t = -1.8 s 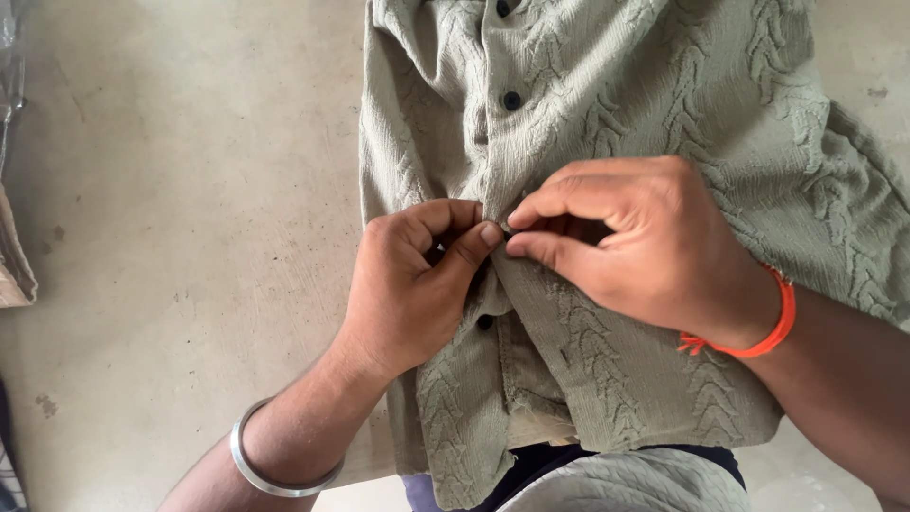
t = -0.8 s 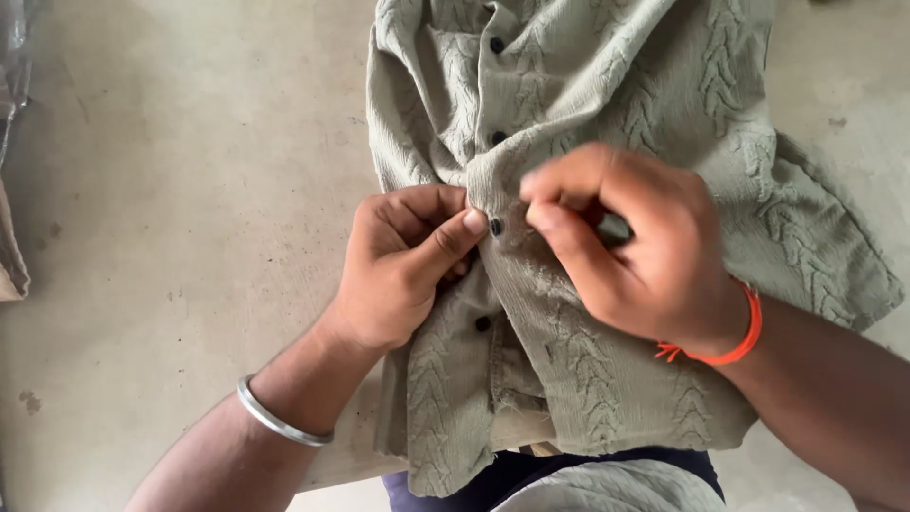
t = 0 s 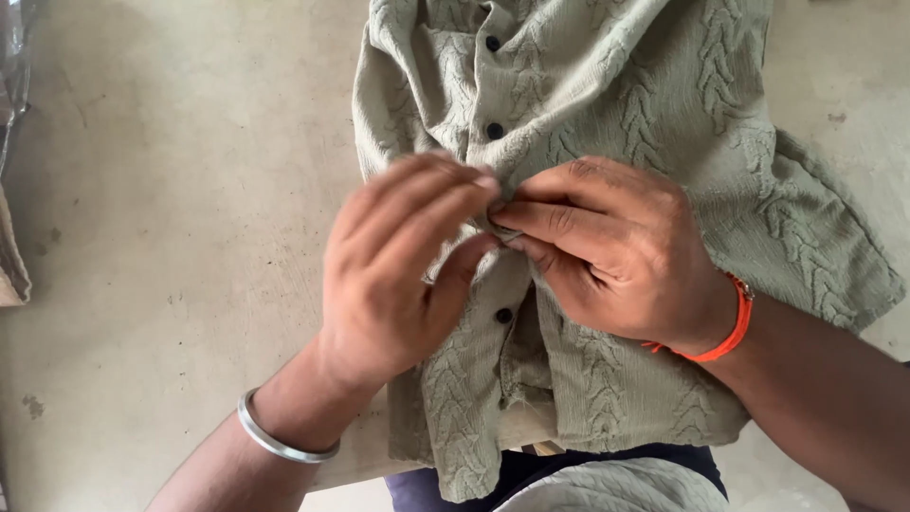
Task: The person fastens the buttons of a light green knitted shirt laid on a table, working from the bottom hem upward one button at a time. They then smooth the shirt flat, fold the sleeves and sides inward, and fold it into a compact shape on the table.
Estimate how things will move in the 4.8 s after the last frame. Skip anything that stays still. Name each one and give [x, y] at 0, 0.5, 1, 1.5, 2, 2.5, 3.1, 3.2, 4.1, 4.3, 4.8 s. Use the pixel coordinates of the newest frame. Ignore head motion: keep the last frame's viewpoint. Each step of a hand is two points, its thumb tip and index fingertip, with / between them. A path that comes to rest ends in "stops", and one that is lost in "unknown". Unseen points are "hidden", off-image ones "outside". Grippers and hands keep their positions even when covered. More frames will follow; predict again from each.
light green knitted shirt: [576, 114] [575, 120] [566, 117] [567, 121] [572, 122] [589, 127] [572, 120] [572, 120] [596, 109] [579, 118] [568, 125]
left hand: [494, 224]/[472, 175] [496, 246]/[485, 240] [502, 253]/[490, 236] [485, 250]/[512, 197] [485, 253]/[506, 203] [490, 246]/[499, 212] [496, 242]/[496, 222] [495, 241]/[497, 204] [504, 257]/[482, 224] [514, 299]/[477, 287] [485, 283]/[477, 241]
right hand: [519, 226]/[502, 207] [512, 227]/[524, 211] [520, 234]/[529, 218] [518, 222]/[526, 209] [517, 239]/[515, 218] [524, 223]/[518, 203] [519, 208]/[521, 203] [517, 203]/[528, 195] [552, 215]/[556, 193] [561, 265]/[603, 252] [539, 283]/[554, 256]

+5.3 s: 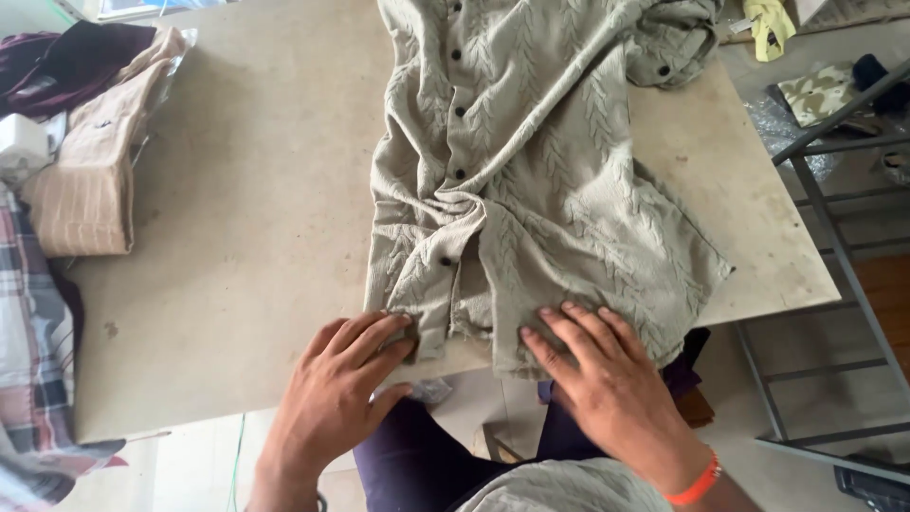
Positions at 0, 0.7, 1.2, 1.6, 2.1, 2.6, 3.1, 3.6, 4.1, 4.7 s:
light green knitted shirt: [519, 149] [543, 188] [552, 184] [551, 179] [551, 188] [557, 188] [546, 181] stops
left hand: [410, 400]/[409, 345] [410, 471]/[409, 453] [408, 462]/[400, 450] [483, 474]/[478, 452] [504, 378]/[493, 362] [504, 367]/[494, 368] [515, 386]/[503, 377] [519, 401]/[515, 384] [515, 387]/[510, 374] [523, 393]/[517, 379]
right hand: [548, 380]/[529, 327] [636, 464]/[599, 425] [622, 460]/[632, 448] [556, 454]/[576, 413] [521, 387]/[557, 388] [552, 379]/[554, 363] [547, 391]/[545, 384] [550, 398]/[541, 389] [544, 398]/[536, 391] [541, 397]/[534, 391]

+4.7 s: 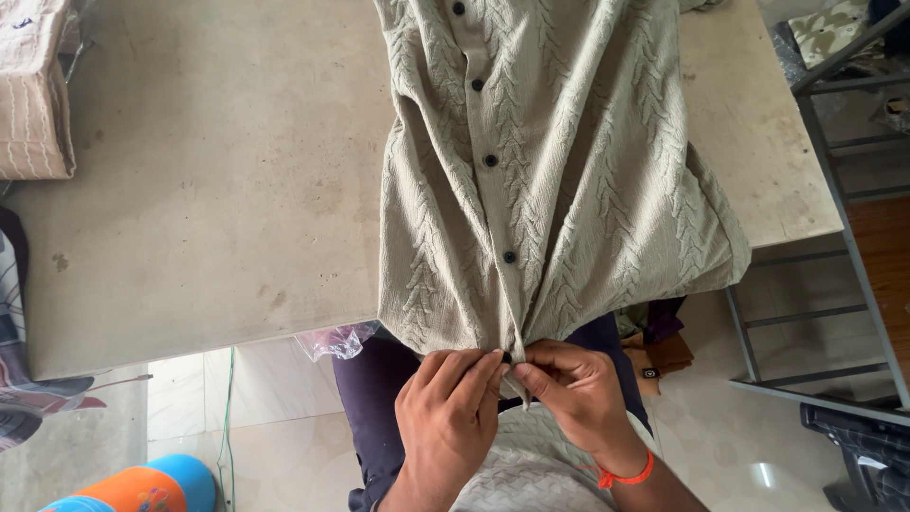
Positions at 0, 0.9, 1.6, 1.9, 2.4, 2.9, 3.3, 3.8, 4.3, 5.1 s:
light green knitted shirt: [540, 145] [543, 150] [545, 161] [543, 169] [541, 178] [542, 182] [544, 186] [548, 168] [525, 101] [515, 86]
left hand: [503, 368]/[497, 353] [511, 375]/[503, 357] [495, 370]/[501, 365] [494, 379]/[508, 376] [507, 394]/[508, 393] [509, 402]/[506, 407] [512, 407]/[505, 398] [539, 112]/[534, 135] [501, 108]/[498, 138] [497, 117]/[499, 131]
right hand: [522, 371]/[515, 364] [513, 373]/[521, 360] [514, 383]/[514, 366] [516, 391]/[528, 359] [523, 395]/[526, 380] [523, 406]/[524, 390] [533, 417]/[531, 399] [552, 118]/[539, 118] [513, 114]/[517, 114] [520, 111]/[519, 118]

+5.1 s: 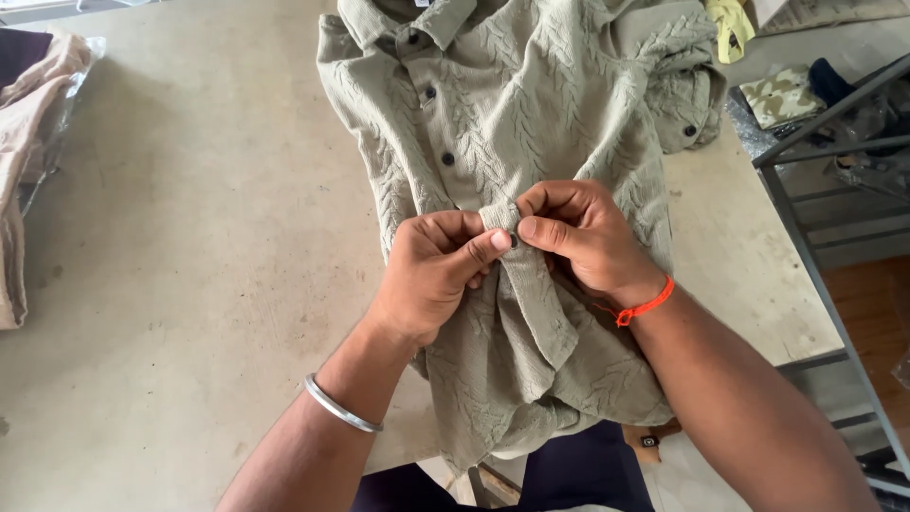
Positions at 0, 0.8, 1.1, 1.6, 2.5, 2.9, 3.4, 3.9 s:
light green knitted shirt: [519, 199] [518, 207] [515, 209] [567, 398] [605, 418] [621, 492] outside [402, 253]
left hand: [504, 234]/[505, 245] [465, 191]/[463, 216] [428, 198]/[417, 159] [452, 231]/[415, 171] outside outside outside [72, 192]/[49, 176]
right hand: [525, 223]/[523, 227] [509, 229]/[523, 158] [554, 233]/[558, 194] [625, 486]/[626, 473] outside [614, 481]/[626, 461] [756, 150]/[773, 123] unknown

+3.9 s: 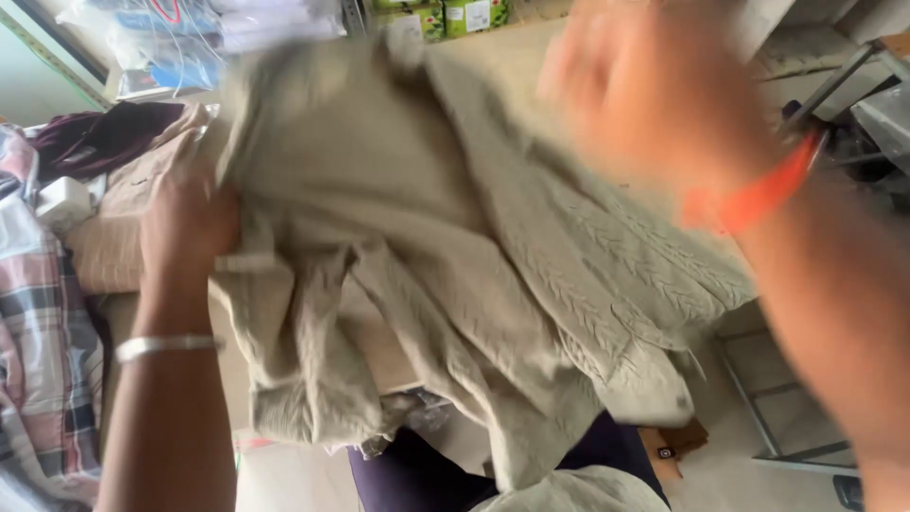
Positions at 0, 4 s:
light green knitted shirt: [427, 235] [488, 248]
left hand: [231, 189]/[217, 184] [353, 412]/[333, 342]

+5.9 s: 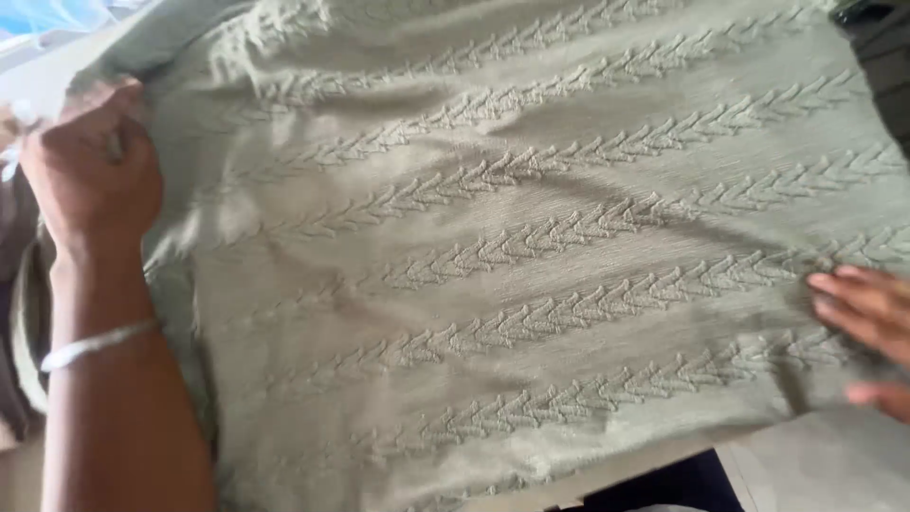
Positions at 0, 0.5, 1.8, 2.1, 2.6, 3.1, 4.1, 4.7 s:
light green knitted shirt: [491, 235] [449, 167] [436, 223] [444, 251] [451, 263] [439, 262] [446, 258] [456, 271]
left hand: [120, 125]/[124, 83] outside outside outside outside outside outside outside

